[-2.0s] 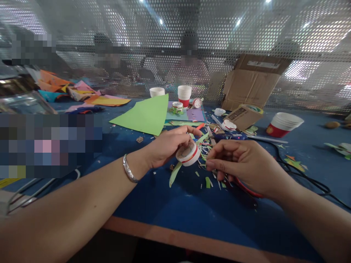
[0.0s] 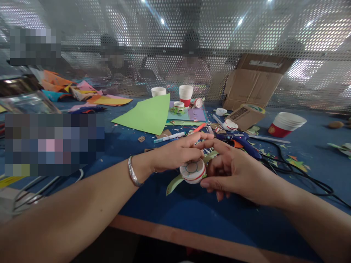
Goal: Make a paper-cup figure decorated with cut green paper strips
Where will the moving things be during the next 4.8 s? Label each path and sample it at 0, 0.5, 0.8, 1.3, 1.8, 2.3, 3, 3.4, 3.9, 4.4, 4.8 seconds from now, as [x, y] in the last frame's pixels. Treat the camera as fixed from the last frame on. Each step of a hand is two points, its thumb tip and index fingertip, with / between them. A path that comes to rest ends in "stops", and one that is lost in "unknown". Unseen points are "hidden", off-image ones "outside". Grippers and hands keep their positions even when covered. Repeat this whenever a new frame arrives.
paper-cup turtle figure with green strips: [193, 170] [192, 171] [192, 170] [192, 167] [188, 145] [190, 147] [192, 150] [194, 153] stops
left hand: [205, 156]/[215, 138] [204, 159]/[216, 141] [204, 158]/[217, 140] [202, 156]/[212, 137] [189, 135]/[195, 124] [192, 136]/[197, 126] [197, 140]/[200, 128] [197, 145]/[200, 130] [196, 149]/[202, 130] stops
right hand: [200, 186]/[195, 152] [200, 178]/[195, 153] [200, 179]/[195, 153] [202, 171]/[197, 147] [218, 177]/[209, 178] [211, 178]/[208, 184] [205, 168]/[208, 173] [204, 164]/[208, 171] [204, 163]/[207, 170] stops

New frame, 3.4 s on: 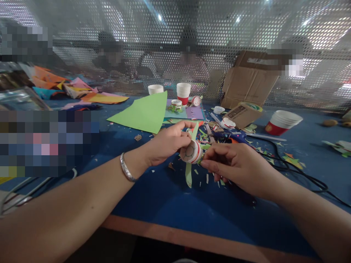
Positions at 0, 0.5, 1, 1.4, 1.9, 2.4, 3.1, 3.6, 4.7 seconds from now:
paper-cup turtle figure with green strips: [191, 151] [192, 152] [192, 152] [193, 152] [191, 148] [191, 148] [195, 137] [202, 142] [200, 138]
left hand: [194, 144]/[198, 128] [193, 147]/[199, 129] [194, 147]/[199, 127] [195, 147]/[199, 126] [192, 141]/[194, 123] [192, 142]/[193, 123] [198, 137]/[190, 116] [206, 143]/[200, 124] [201, 140]/[194, 139]
right hand: [201, 163]/[205, 169] [201, 162]/[204, 169] [203, 164]/[201, 169] [202, 163]/[202, 169] [214, 150]/[206, 142] [213, 153]/[200, 141] [219, 141]/[214, 131] [209, 142]/[210, 127] [221, 129]/[225, 119]

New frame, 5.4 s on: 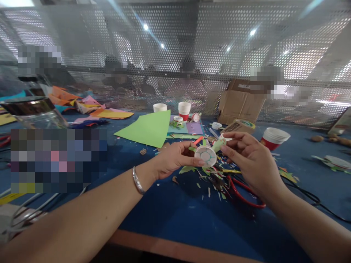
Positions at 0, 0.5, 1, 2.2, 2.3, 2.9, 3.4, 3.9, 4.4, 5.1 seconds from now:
paper-cup turtle figure with green strips: [205, 157] [201, 152] [204, 157] [196, 183] stops
blue marker pen: hidden hidden hidden hidden hidden [184, 151] [184, 151] [186, 155] [189, 155] [195, 155]
left hand: [208, 166]/[201, 154] [206, 153]/[197, 151] [210, 156]/[201, 155] [191, 172]/[192, 169] [193, 181]/[195, 171] [194, 190]/[194, 185] [178, 153]/[179, 149] [181, 157]/[181, 155] [191, 158]/[191, 161] [190, 156]/[190, 155]
right hand: [219, 145]/[221, 138] [223, 143]/[227, 132] [213, 155]/[213, 141] [229, 142]/[228, 141] [233, 141]/[231, 142] [234, 149]/[235, 153] [229, 160]/[229, 163] [219, 163]/[218, 168] [206, 160]/[203, 157] [208, 160]/[207, 153]

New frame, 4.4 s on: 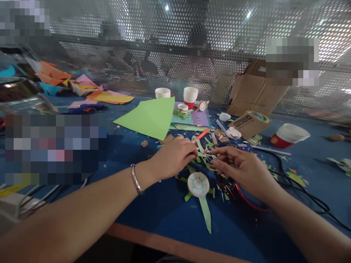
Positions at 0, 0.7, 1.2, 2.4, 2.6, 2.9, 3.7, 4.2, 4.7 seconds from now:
blue marker pen: [193, 152] [200, 155] [229, 177] [222, 186] [220, 180] [220, 180] [227, 187] [224, 180] [226, 184]
left hand: [195, 156]/[195, 158] [194, 155]/[194, 153] [195, 194]/[207, 158] [197, 195]/[212, 159] [197, 195]/[212, 160] [198, 195]/[212, 161] [196, 196]/[212, 160] [200, 197]/[213, 161] [197, 196]/[212, 161]
right hand: [211, 161]/[208, 155] [214, 161]/[213, 152] [219, 173]/[218, 174] [212, 184]/[212, 188] [210, 178]/[211, 181] [211, 178]/[211, 182] [218, 183]/[217, 191] [216, 177]/[213, 180] [216, 179]/[216, 185]

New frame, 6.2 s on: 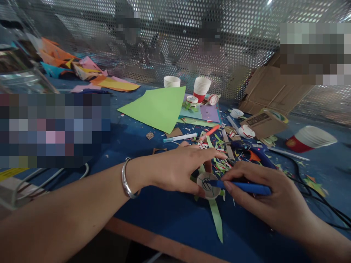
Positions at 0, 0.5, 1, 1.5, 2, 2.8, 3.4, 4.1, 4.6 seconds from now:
blue marker pen: [239, 187] [245, 190] [240, 190] [243, 185] [247, 186] [240, 190] [242, 190] [247, 186] [245, 192]
right hand: [227, 183]/[225, 187] [230, 183]/[227, 188] [226, 185]/[224, 189] [231, 178]/[229, 185] [233, 179]/[230, 186] [226, 185]/[224, 190] [229, 184]/[228, 191] [233, 179]/[231, 186] [229, 185]/[229, 193]

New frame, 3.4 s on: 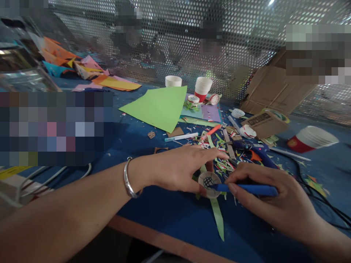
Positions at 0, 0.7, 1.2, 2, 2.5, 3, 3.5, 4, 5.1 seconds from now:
blue marker pen: [244, 189] [249, 185] [247, 191] [252, 185] [250, 182] [251, 183] [249, 187] [253, 184] [243, 183]
right hand: [231, 183]/[229, 190] [235, 178]/[233, 184] [231, 184]/[231, 191] [238, 178]/[236, 186] [236, 175]/[233, 180] [235, 175]/[231, 180] [235, 179]/[233, 185] [237, 177]/[234, 184] [229, 175]/[226, 180]

